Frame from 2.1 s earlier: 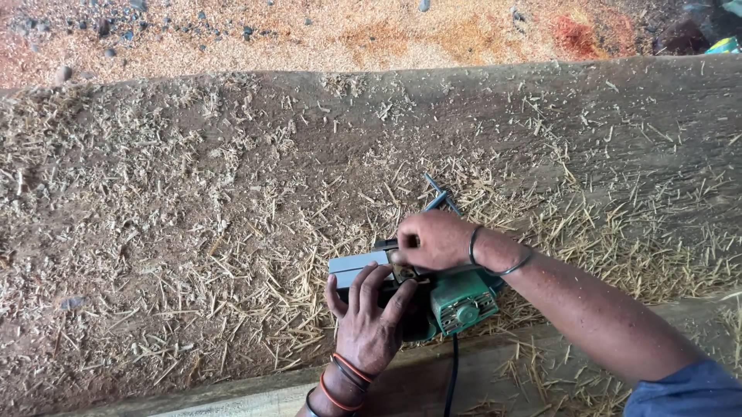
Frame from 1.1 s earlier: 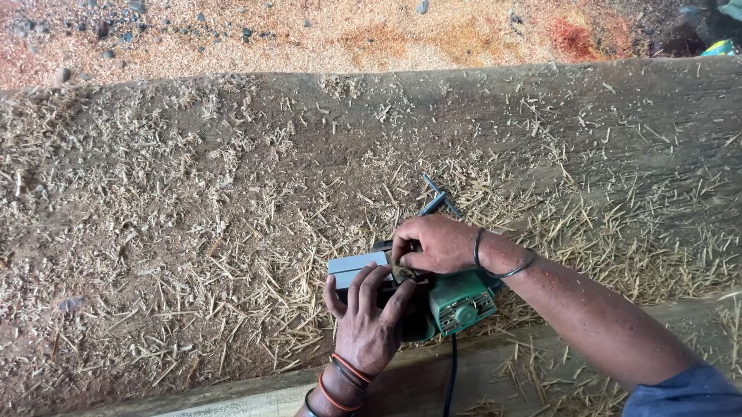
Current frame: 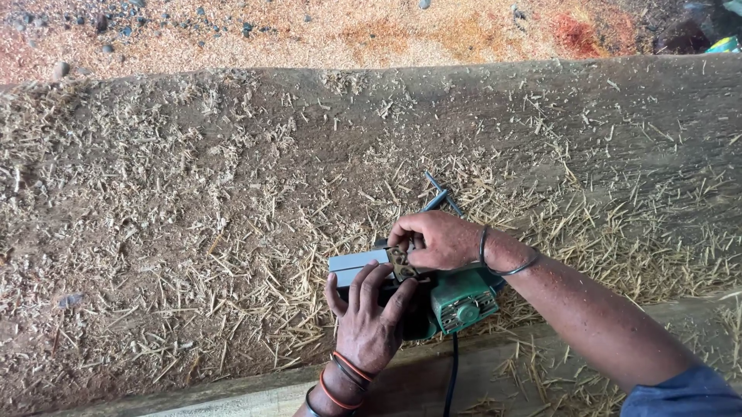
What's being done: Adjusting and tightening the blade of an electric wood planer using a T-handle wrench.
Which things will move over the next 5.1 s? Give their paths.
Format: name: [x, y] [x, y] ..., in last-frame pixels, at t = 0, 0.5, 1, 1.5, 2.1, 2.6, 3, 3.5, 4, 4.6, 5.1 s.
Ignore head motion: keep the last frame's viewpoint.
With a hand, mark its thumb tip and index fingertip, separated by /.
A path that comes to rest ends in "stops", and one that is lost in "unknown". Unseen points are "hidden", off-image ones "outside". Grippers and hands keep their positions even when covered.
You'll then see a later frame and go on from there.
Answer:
left hand: [403, 310]/[411, 280] [404, 311]/[412, 279] [402, 310]/[411, 279] [402, 311]/[411, 279] [400, 311]/[411, 280] [408, 303]/[401, 281] [401, 303]/[397, 284] [410, 298]/[373, 237] [397, 292]/[385, 227] [397, 292]/[387, 232] [395, 293]/[385, 239]
right hand: [416, 255]/[398, 252] [409, 256]/[407, 255] [405, 260]/[401, 250] [411, 257]/[406, 254] [416, 223]/[411, 218] [416, 240]/[407, 240] [424, 277]/[407, 273] [425, 290]/[414, 264] [430, 282]/[425, 252] stops

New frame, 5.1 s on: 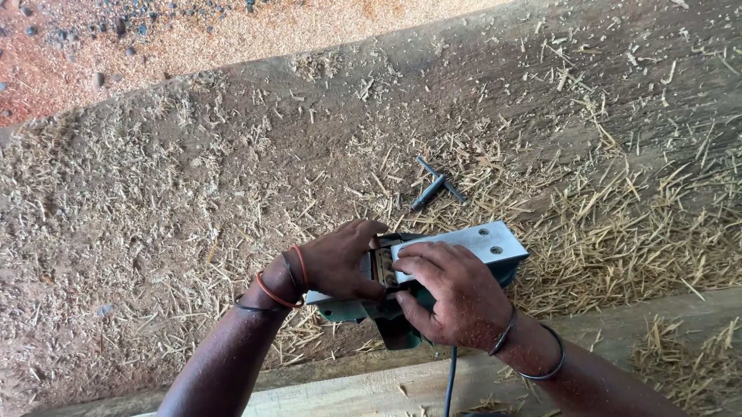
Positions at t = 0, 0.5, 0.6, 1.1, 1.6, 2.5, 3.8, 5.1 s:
green electric wood planer: [419, 284] [418, 284] [419, 284] [417, 283] [414, 286] [392, 290] [393, 290] [406, 279]
planer blade with clamp plate: [385, 265] [383, 267] [383, 266] [382, 265] [381, 265] [367, 265] [374, 267] [377, 261]
left hand: [379, 294]/[381, 230] [376, 293]/[382, 236] [377, 294]/[383, 239] [378, 293]/[385, 242] [375, 292]/[382, 240] [359, 287]/[366, 245] [357, 290]/[363, 220] [376, 293]/[378, 229]
right hand: [402, 296]/[397, 265] [402, 300]/[397, 278] [402, 307]/[395, 285] [399, 309]/[392, 279] [399, 274]/[398, 265] [388, 279]/[400, 272] [384, 252]/[393, 246] [394, 300]/[386, 273]

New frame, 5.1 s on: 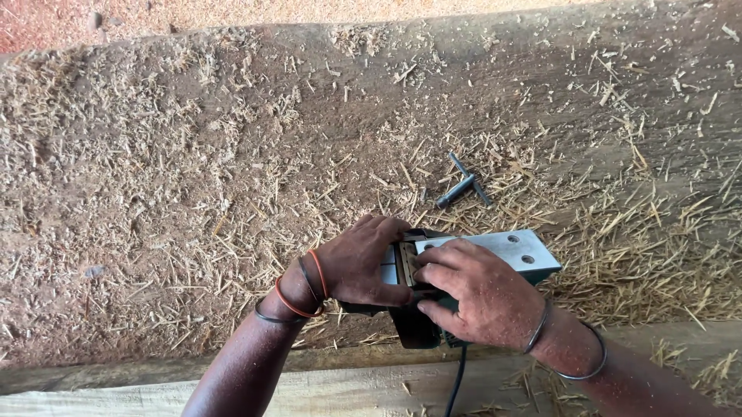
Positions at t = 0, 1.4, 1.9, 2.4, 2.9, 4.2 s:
green electric wood planer: [441, 286] [448, 286] [450, 290] [356, 375] stops
planer blade with clamp plate: [407, 264] [409, 265] [397, 266] outside outside outside
left hand: [405, 297]/[407, 230] [402, 289]/[409, 237] [391, 303]/[399, 241] outside outside outside
right hand: [427, 307]/[420, 279] [432, 309]/[425, 281] [434, 312]/[427, 278] outside/[438, 404] outside outside

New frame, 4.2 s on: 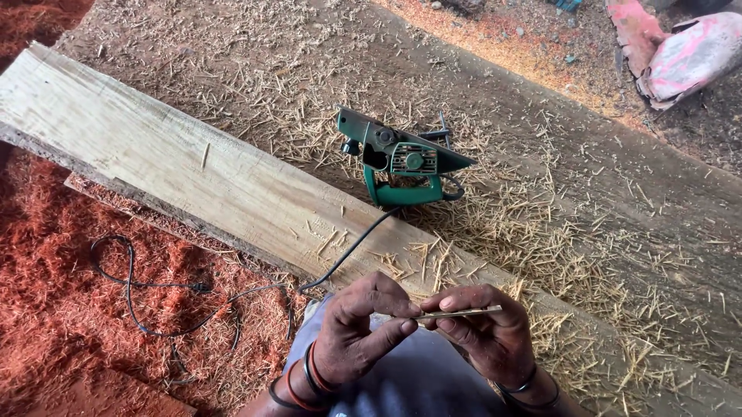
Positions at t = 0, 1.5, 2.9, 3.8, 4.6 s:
planer blade with clamp plate: [457, 313] [440, 300] [478, 287] hidden [445, 256]
left hand: [413, 328]/[412, 318] [403, 303]/[421, 267] [349, 248]/[358, 227] [356, 189]/[363, 158] [376, 185]/[393, 165]
right hand: [444, 329]/[451, 312] [438, 320]/[439, 299] [475, 296]/[479, 291] [420, 252]/[434, 226] [413, 207]/[444, 182]

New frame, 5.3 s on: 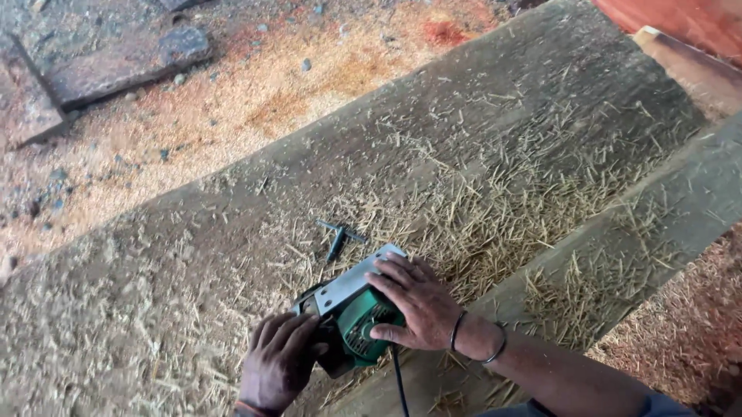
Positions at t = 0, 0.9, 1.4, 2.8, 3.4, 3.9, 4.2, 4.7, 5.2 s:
green electric wood planer: [350, 313] [332, 325] [327, 325] [342, 322] [332, 324] [316, 330] [308, 329] [306, 333] [304, 335]
metal T-handle wrench: [339, 236] [339, 236] [339, 236] [339, 236] [339, 236] [350, 238] [345, 235] [302, 290] [308, 291]
left hand: [324, 343]/[315, 318] [334, 346]/[318, 315] [330, 346]/[316, 314] [339, 358]/[321, 312] [336, 351]/[320, 322] [330, 352]/[312, 329] [325, 351]/[311, 327] stops
right hand: [374, 333]/[368, 275] [380, 340]/[372, 279] [382, 338]/[373, 278] [382, 342]/[374, 281] [384, 322]/[378, 273] [354, 229]/[364, 218] [358, 222]/[368, 225] [312, 266]/[325, 267] [319, 274]/[343, 268]

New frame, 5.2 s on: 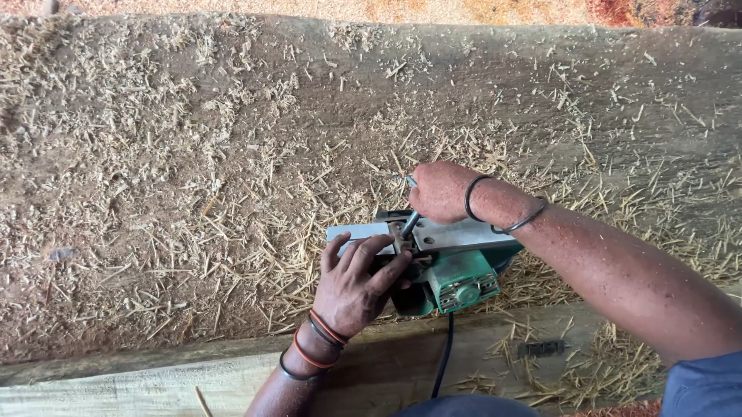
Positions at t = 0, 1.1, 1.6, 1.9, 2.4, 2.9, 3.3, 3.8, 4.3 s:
metal T-handle wrench: [416, 212] [415, 218] [420, 220] [425, 204] [416, 212] [410, 211] [412, 210] [412, 213] [431, 227]
right hand: [414, 197]/[433, 202] [415, 207]/[433, 206] [419, 204]/[425, 199] [424, 190]/[428, 190] [410, 206]/[428, 219] [404, 203]/[419, 200] [403, 200]/[421, 198] [408, 200]/[420, 199] [421, 218]/[437, 212]

